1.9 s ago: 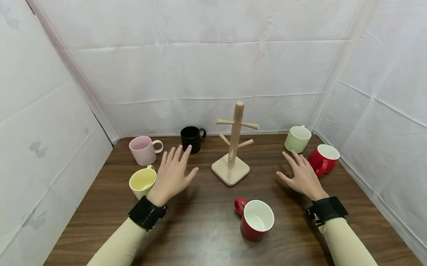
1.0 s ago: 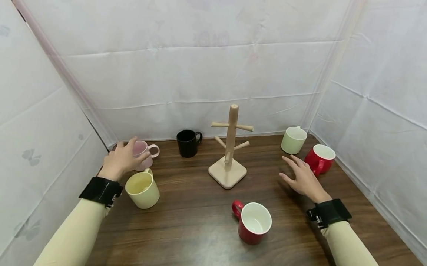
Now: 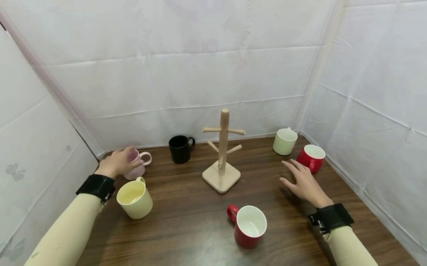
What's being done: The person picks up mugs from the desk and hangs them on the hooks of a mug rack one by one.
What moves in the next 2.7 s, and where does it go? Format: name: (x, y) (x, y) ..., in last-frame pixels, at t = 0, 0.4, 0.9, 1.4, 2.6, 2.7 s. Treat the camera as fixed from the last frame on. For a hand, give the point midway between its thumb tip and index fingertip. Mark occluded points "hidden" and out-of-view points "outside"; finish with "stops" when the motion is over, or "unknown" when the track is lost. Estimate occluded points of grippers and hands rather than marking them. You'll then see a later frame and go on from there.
pink mug: (133, 165) (134, 164) (134, 165) (133, 165) (137, 145) (139, 145)
left hand: (132, 154) (132, 156) (131, 155) (131, 155) (130, 141) (133, 140)

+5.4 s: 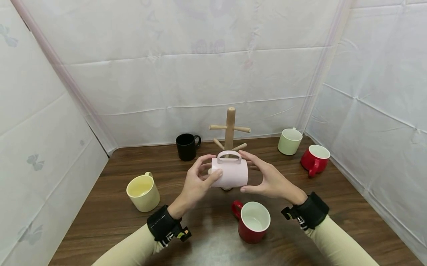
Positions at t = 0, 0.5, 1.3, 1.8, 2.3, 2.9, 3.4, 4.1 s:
left hand: (213, 165) (213, 166) (213, 168) (211, 173) (211, 176) (212, 175) stops

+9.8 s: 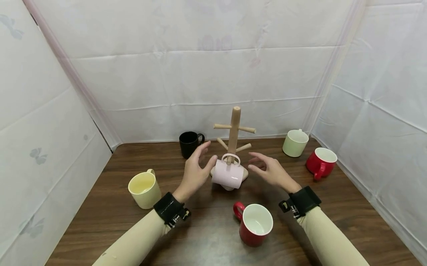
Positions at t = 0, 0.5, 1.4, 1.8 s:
left hand: (208, 150) (208, 128) (213, 124) (213, 125)
right hand: (244, 161) (244, 146) stops

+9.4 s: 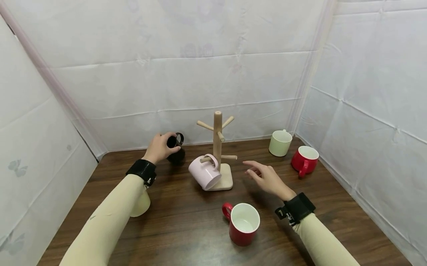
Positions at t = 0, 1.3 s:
black mug: (175, 149) (168, 121)
left hand: (172, 142) (152, 118)
right hand: (240, 168) (244, 155)

